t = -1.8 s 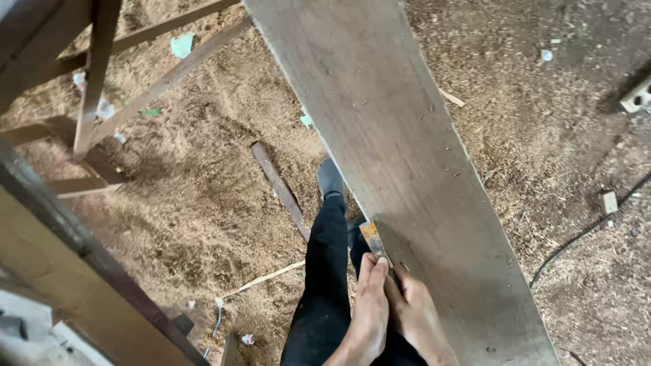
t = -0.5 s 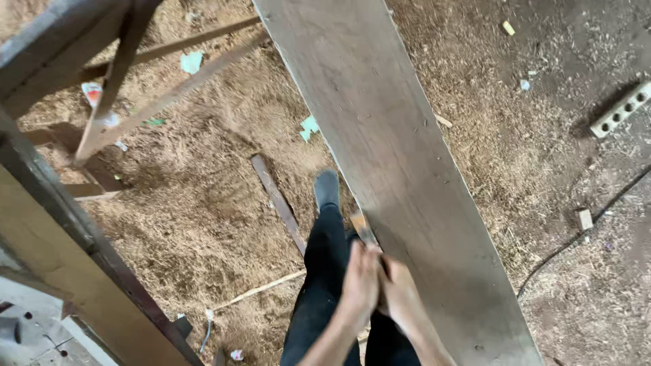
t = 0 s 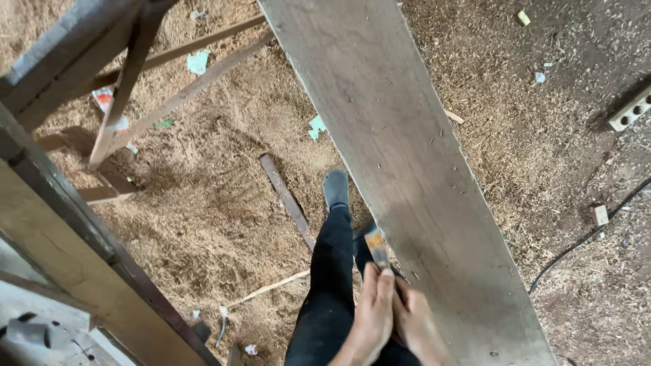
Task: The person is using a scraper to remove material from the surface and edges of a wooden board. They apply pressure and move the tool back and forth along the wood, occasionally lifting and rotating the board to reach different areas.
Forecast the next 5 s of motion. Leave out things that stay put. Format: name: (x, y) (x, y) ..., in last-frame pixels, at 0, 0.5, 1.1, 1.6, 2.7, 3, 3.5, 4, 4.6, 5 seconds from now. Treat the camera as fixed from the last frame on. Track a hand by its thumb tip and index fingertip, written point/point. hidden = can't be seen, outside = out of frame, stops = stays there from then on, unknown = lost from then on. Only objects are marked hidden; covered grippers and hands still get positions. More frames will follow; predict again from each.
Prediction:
rusty metal scraper with black handle: (381, 258) (426, 317) (430, 341) (435, 335) (408, 298) (409, 288) (399, 293) (384, 269) (389, 259) (391, 260)
left hand: (389, 272)/(395, 275) (429, 340)/(428, 333) (446, 361)/(446, 362) (419, 362)/(415, 349) (441, 356)/(427, 333) (376, 321)/(363, 309) (365, 300)/(358, 297) (402, 295)/(399, 286) (413, 298)/(414, 297) (403, 290)/(404, 283)
right hand: (388, 285)/(381, 281) (413, 318)/(406, 315) (425, 347)/(416, 347) (439, 359)/outside (415, 331)/(414, 345) (412, 313)/(414, 333) (394, 290)/(395, 314) (383, 282)/(375, 288) (398, 288)/(391, 295) (386, 276)/(379, 283)

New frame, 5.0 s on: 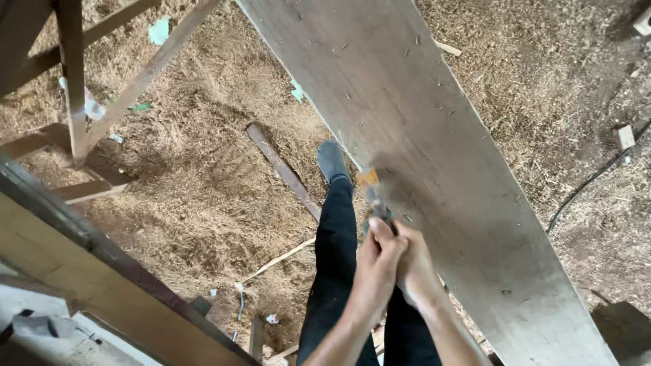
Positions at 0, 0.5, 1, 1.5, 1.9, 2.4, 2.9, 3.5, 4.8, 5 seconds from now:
rusty metal scraper with black handle: (378, 204) (423, 226) (452, 240) (447, 251) (426, 220) (386, 192) (403, 194) (372, 187) (442, 250) (419, 228)
left hand: (394, 235)/(396, 228) (399, 232)/(397, 229) (411, 228)/(393, 217) (397, 213)/(392, 214) (359, 170)/(350, 166) (343, 140)/(335, 133) (356, 176)/(354, 180) (395, 210)/(397, 216) (442, 266)/(431, 273) (444, 269)/(433, 273)
right hand: (375, 223)/(368, 233) (421, 244)/(415, 261) (442, 262)/(439, 277) (441, 265)/(441, 284) (425, 244)/(426, 260) (384, 216)/(389, 236) (398, 216)/(400, 238) (374, 210)/(369, 224) (460, 251)/(447, 247) (447, 244)/(433, 238)

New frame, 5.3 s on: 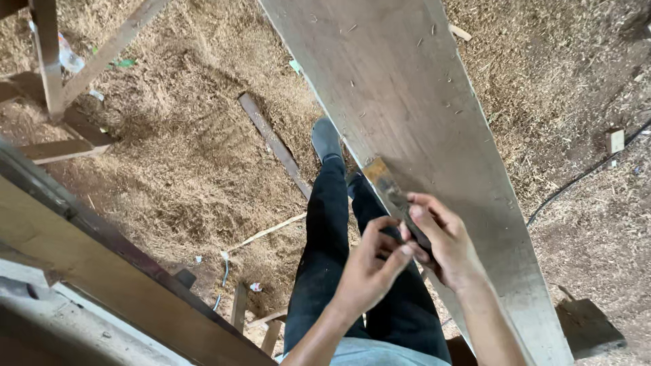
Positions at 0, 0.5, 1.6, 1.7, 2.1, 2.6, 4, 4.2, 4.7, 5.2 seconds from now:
rusty metal scraper with black handle: (399, 200) (433, 214) (363, 217) (380, 207) (389, 205) (382, 205) (400, 194) (404, 194) (409, 194) (408, 191)
left hand: (413, 254)/(406, 236) (406, 250)/(404, 247) (376, 241)/(388, 243) (375, 239)/(399, 244) (425, 230)/(427, 237) (412, 238)/(417, 237) (432, 234)/(425, 236) (439, 231)/(433, 242) (359, 155)/(353, 165) (329, 151)/(336, 153)
right hand: (430, 224)/(418, 213) (438, 219)/(432, 192) (376, 236)/(377, 198) (392, 229)/(394, 197) (415, 230)/(414, 210) (405, 243)/(406, 216) (417, 232)/(423, 210) (424, 235)/(427, 210) (431, 228)/(437, 203) (431, 222)/(437, 199)

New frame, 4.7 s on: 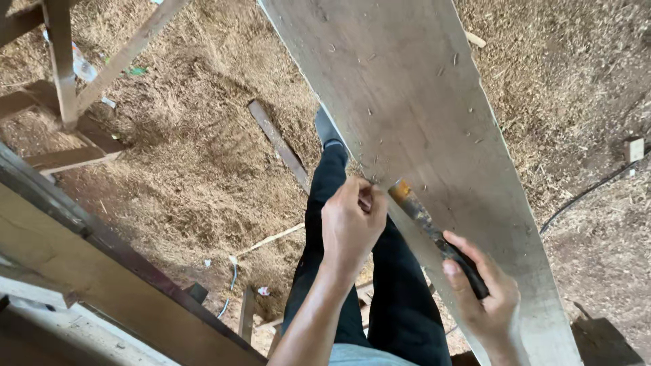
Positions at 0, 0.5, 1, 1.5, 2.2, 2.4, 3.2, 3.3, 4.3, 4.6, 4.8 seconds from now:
rusty metal scraper with black handle: (427, 226) (427, 223) (386, 206) (387, 208) (397, 222) (390, 215) (403, 227) (387, 201) (384, 200) (381, 187) (367, 171)
left hand: (377, 186)/(371, 195) (347, 182)/(354, 185) (404, 241)/(396, 241) (422, 244)/(406, 248) (416, 240)/(412, 259) (424, 242)/(417, 259) (436, 250)/(425, 265) (413, 222)/(412, 236) (405, 222)/(394, 236) (405, 219)/(396, 230) (398, 209)/(392, 223)
right hand: (449, 263)/(457, 237) (451, 257)/(456, 233) (408, 244)/(410, 218) (402, 246)/(408, 220) (409, 249)/(416, 223) (411, 248)/(417, 227) (424, 253)/(429, 229) (407, 242)/(409, 219) (399, 235)/(403, 216) (400, 231)/(405, 211) (395, 221)/(400, 201)

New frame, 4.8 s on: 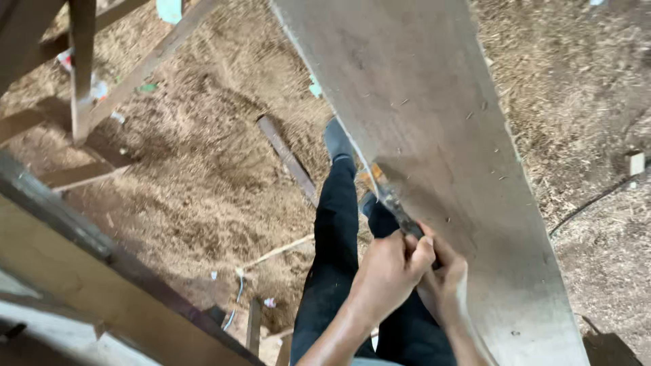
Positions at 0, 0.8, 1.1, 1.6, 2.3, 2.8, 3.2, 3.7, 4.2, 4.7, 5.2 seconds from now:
rusty metal scraper with black handle: (394, 206) (402, 221) (397, 205) (395, 216) (404, 218) (448, 214) (423, 220) (397, 206) (385, 202) (392, 209) (411, 192)
left hand: (431, 249)/(423, 261) (431, 257)/(413, 269) (408, 242)/(385, 257) (383, 217)/(375, 229) (364, 204)/(358, 209) (372, 177)/(364, 183) (338, 176)/(349, 183) (369, 244)/(362, 219) (427, 249)/(405, 255) (410, 241)/(409, 259) (359, 165)/(347, 158)
right hand: (421, 254)/(423, 233) (416, 253)/(420, 234) (418, 243)/(422, 225) (416, 245)/(423, 217) (420, 249)/(427, 221) (464, 254)/(472, 231) (440, 254)/(450, 230) (416, 239)/(422, 220) (399, 238)/(403, 224) (402, 240)/(409, 211) (425, 235)/(433, 215)

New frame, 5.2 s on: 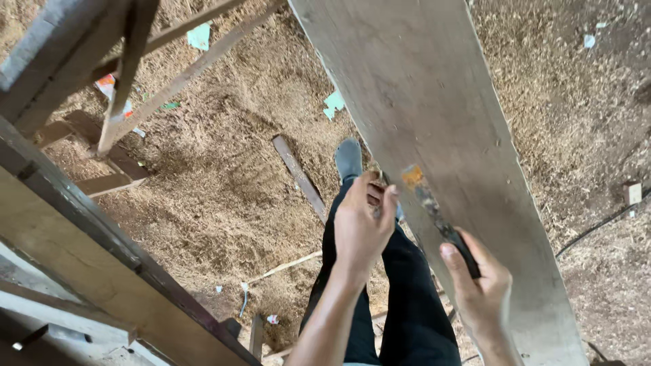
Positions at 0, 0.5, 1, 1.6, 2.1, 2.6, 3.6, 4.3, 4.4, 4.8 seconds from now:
rusty metal scraper with black handle: (433, 211) (422, 211) (399, 199) (391, 196) (411, 220) (391, 189) (392, 187) (402, 187) (399, 177) (387, 168)
left hand: (392, 187)/(379, 179) (349, 184)/(360, 178) (446, 233)/(417, 228) (431, 219)/(431, 224) (445, 226)/(435, 231) (431, 216)/(425, 223) (416, 200)/(410, 209) (341, 126)/(338, 121) (345, 126)/(343, 122) (334, 146)/(337, 147)
right hand: (447, 252)/(453, 233) (436, 244)/(447, 225) (411, 236)/(412, 228) (414, 243)/(413, 225) (421, 255)/(418, 246) (426, 238)/(420, 240) (407, 222)/(407, 217) (412, 217)/(411, 219) (405, 210)/(407, 211) (392, 195)/(394, 196)

